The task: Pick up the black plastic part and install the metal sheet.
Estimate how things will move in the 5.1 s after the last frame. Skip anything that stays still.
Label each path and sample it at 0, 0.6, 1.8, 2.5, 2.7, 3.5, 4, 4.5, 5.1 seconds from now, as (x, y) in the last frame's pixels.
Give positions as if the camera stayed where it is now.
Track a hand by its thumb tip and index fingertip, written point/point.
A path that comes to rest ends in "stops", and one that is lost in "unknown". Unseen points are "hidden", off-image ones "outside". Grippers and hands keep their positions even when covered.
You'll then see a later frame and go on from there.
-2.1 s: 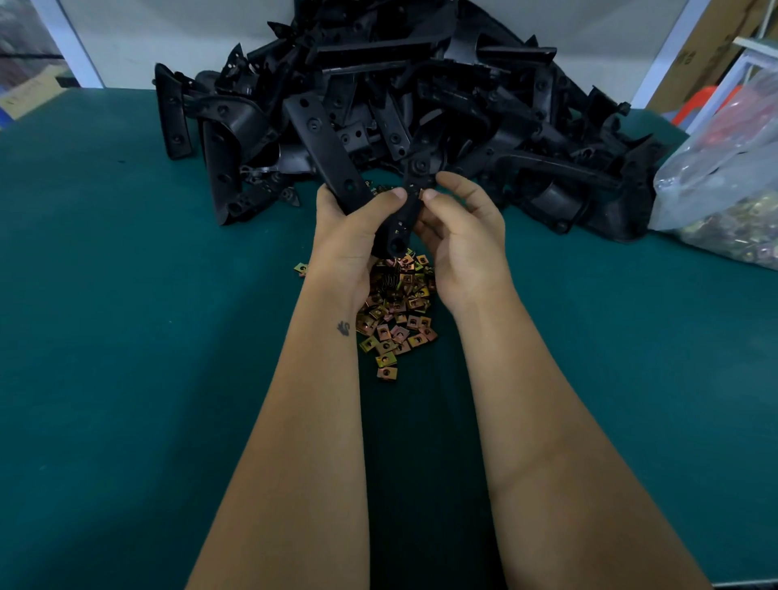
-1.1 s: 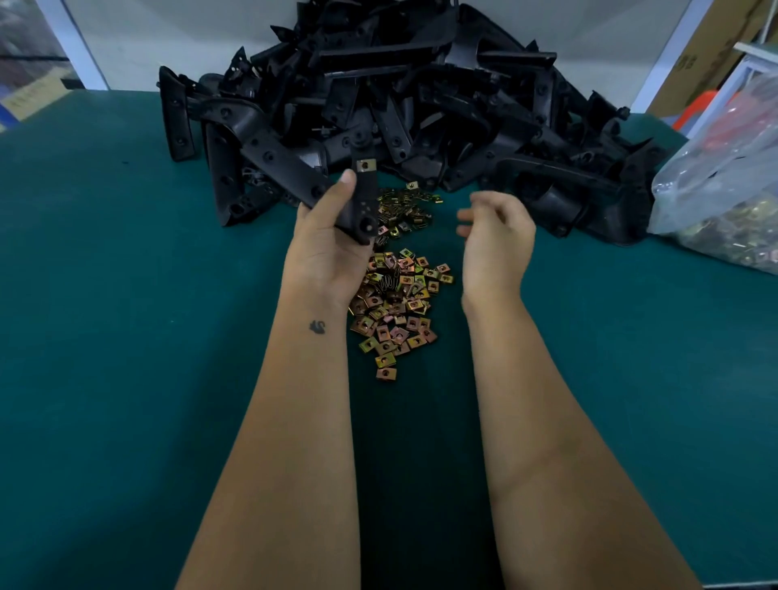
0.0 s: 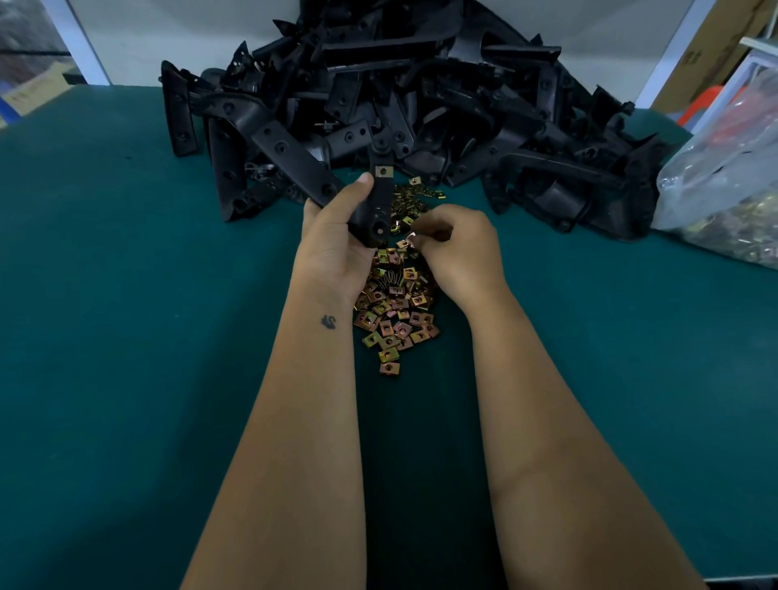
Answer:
black plastic bracket: (333, 195) (334, 195) (329, 195) (333, 195) (337, 195) (340, 195) (342, 192) (347, 191) (359, 194)
brass metal sheet clip: (384, 172) (384, 171) (379, 164) (381, 165) (387, 168) (391, 171) (394, 169) (400, 168) (411, 175)
brass metal sheet clip: (412, 240) (427, 194) (409, 200) (398, 204) (399, 208) (405, 210) stops
left hand: (372, 181)/(349, 175) (375, 182)/(351, 178) (371, 184)/(354, 181) (376, 186)/(356, 180) (381, 191)/(356, 182) (384, 194)/(356, 181) (387, 192)/(356, 177) (392, 192)/(360, 173) (402, 195)/(372, 182)
right hand: (414, 237)/(408, 226) (425, 202)/(421, 184) (407, 208)/(404, 191) (399, 209)/(400, 202) (397, 212)/(398, 205) (406, 210)/(407, 196) (406, 210)/(414, 193) (407, 211)/(415, 195) (403, 213)/(429, 212)

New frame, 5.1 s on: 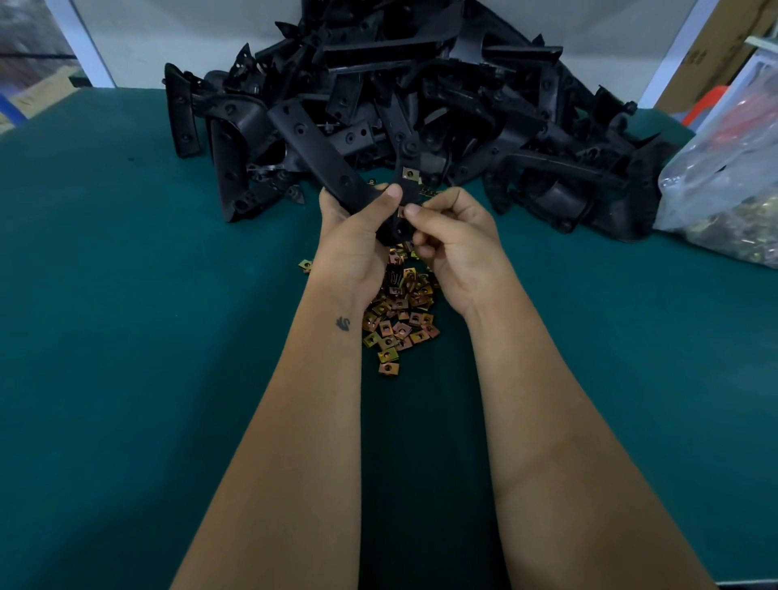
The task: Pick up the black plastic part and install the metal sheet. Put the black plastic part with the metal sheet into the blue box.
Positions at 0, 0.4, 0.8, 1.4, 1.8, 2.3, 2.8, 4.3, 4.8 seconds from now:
black plastic bracket: (359, 195) (358, 190) (370, 190) (320, 187) (385, 178) (472, 187) outside hidden hidden
brass metal sheet clip: (411, 175) (409, 168) (423, 176) (331, 133) (410, 114) (528, 125) outside hidden hidden
brass metal sheet clip: (404, 212) (405, 211) (416, 220) (352, 169) (441, 152) (555, 170) outside hidden hidden
left hand: (401, 195)/(372, 183) (399, 190)/(384, 173) (414, 197)/(390, 169) (326, 187)/(353, 174) (369, 177)/(362, 178) (446, 188)/(442, 186) outside (663, 271)/(712, 287) (372, 207)/(396, 206)
right hand: (403, 213)/(429, 212) (429, 180)/(408, 183) (430, 182)/(416, 187) (383, 216)/(368, 196) (418, 190)/(422, 190) (488, 200)/(491, 190) outside unknown

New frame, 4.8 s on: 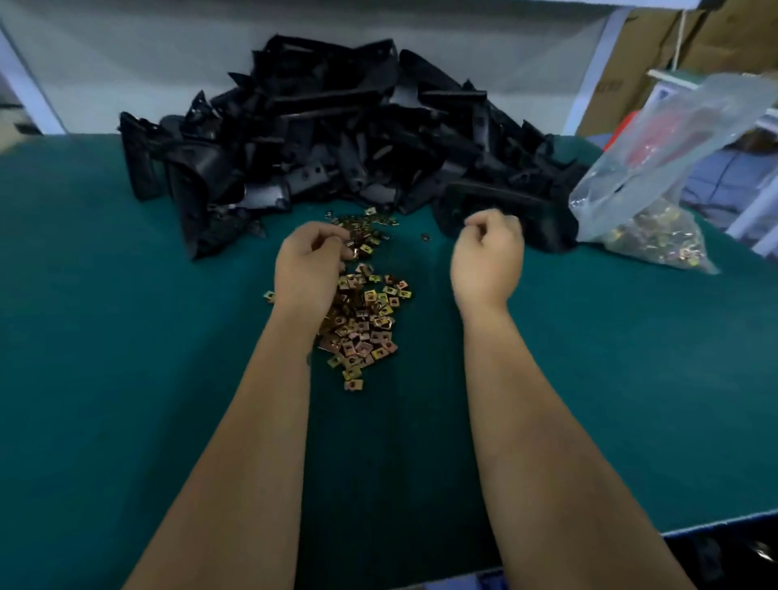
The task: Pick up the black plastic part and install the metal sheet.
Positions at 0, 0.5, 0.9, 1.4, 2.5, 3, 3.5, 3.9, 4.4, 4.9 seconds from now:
black plastic bracket: (498, 201) (498, 201) (493, 202) (485, 186) (284, 191) (319, 197) (352, 188) (269, 216) (265, 226) (295, 230)
left hand: (329, 238)/(351, 236) (328, 248)/(350, 240) (335, 253)/(356, 247) (335, 251)/(357, 245) (287, 209)/(304, 219) (311, 227)/(329, 233) (277, 211)/(317, 207) (289, 228)/(301, 220) (291, 229)/(290, 229) (332, 229)/(333, 225)
right hand: (479, 230)/(466, 225) (517, 231)/(570, 205) (511, 221)/(556, 193) (493, 212)/(497, 216) (368, 241)/(358, 246) (398, 217)/(395, 203) (400, 217)/(403, 219) (381, 244)/(365, 234) (342, 277)/(341, 268) (376, 238)/(366, 216)

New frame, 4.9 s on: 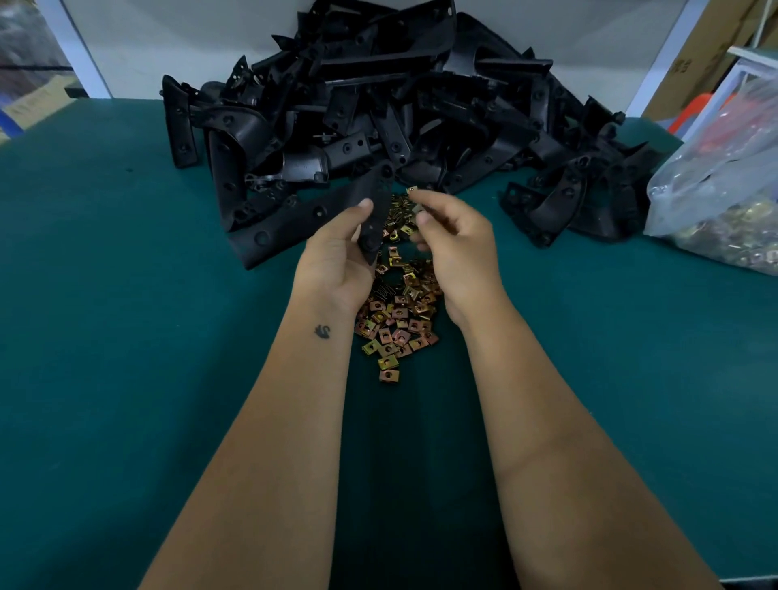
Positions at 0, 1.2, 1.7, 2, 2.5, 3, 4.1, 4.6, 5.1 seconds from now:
black plastic bracket: (338, 204) (358, 199) (360, 196) (357, 195) (360, 195) (353, 187) (295, 200) (324, 201) (294, 202)
brass metal sheet clip: (417, 210) (425, 194) (420, 196) (427, 197) (426, 200) (415, 198) (340, 177) (376, 182) (337, 176)
left hand: (375, 206)/(376, 202) (399, 209)/(400, 199) (400, 212)/(394, 201) (397, 212)/(390, 200) (404, 214)/(391, 194) (396, 196)/(387, 191) (327, 188)/(336, 192) (361, 194)/(364, 196) (326, 190)/(333, 191)
right hand: (421, 218)/(411, 194) (427, 202)/(425, 201) (424, 204)/(424, 205) (430, 203)/(427, 201) (425, 204)/(425, 203) (417, 206)/(419, 207) (388, 264)/(384, 250) (400, 254)/(390, 241) (415, 230)/(425, 204)

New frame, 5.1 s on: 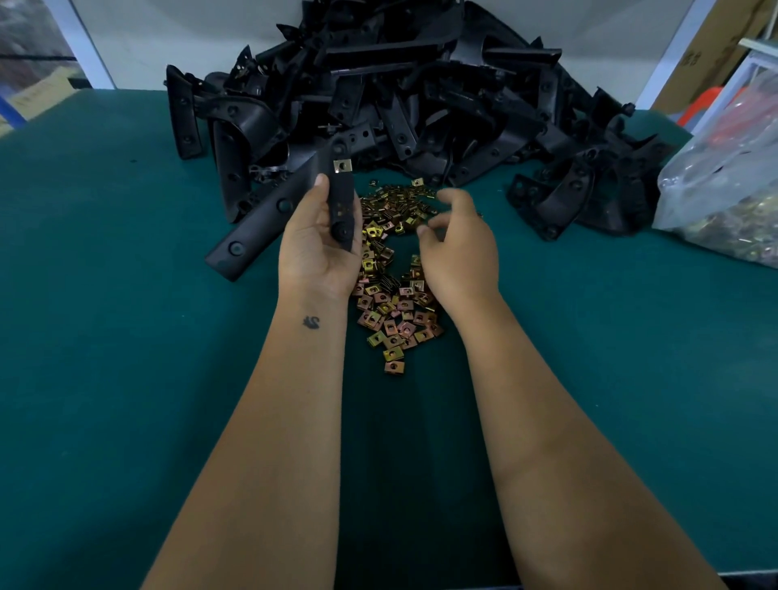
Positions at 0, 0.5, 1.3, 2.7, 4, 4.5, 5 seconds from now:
black plastic bracket: (299, 192) (295, 192) (285, 192) (317, 189) (335, 186) stops
brass metal sheet clip: (343, 165) (338, 164) (327, 161) (367, 168) (382, 157) stops
brass metal sheet clip: hidden hidden hidden (404, 206) (394, 202) stops
left hand: (331, 180)/(338, 181) (329, 181)/(333, 180) (321, 179)/(326, 179) (356, 184)/(363, 186) (375, 185)/(388, 192) stops
right hand: (420, 221)/(431, 196) (369, 268)/(361, 245) (422, 220)/(418, 203) (400, 216)/(402, 195) (404, 204)/(394, 205) (399, 205)/(390, 207) (394, 201)/(391, 206)

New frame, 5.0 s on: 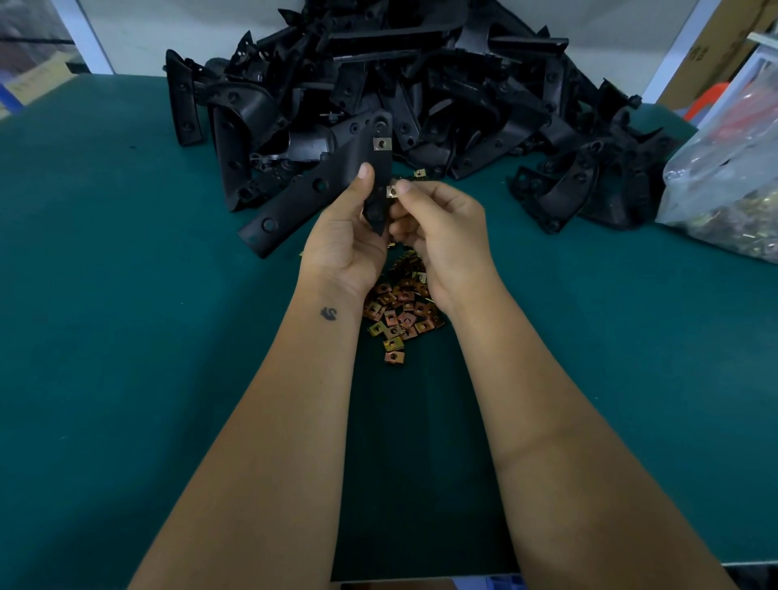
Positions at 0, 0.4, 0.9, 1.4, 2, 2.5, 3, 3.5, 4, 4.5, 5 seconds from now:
black plastic bracket: (334, 174) (339, 174) (337, 173) (347, 180) (357, 183) (353, 186) (352, 184) (382, 154) (464, 149) (532, 146) outside
brass metal sheet clip: (382, 144) (387, 145) (390, 146) (403, 158) (412, 177) (408, 178) (407, 167) (458, 133) (514, 97) (591, 115) outside
brass metal sheet clip: (391, 191) (393, 191) (392, 191) (393, 199) (404, 218) (401, 219) (405, 209) (440, 144) (521, 138) (586, 167) outside
left hand: (375, 172)/(392, 181) (377, 173)/(394, 183) (384, 174)/(404, 185) (395, 182)/(410, 186) (403, 198)/(415, 189) (398, 180)/(420, 187) (389, 176)/(421, 181) (382, 172)/(408, 184) (422, 199)/(416, 169) (467, 198)/(469, 204) outside
right hand: (397, 190)/(393, 195) (398, 195)/(394, 197) (395, 195)/(392, 210) (395, 199)/(394, 211) (420, 180)/(414, 181) (416, 184)/(410, 187) (418, 185)/(407, 181) (411, 194)/(409, 187) (498, 150)/(479, 157) (498, 162)/(501, 200) outside

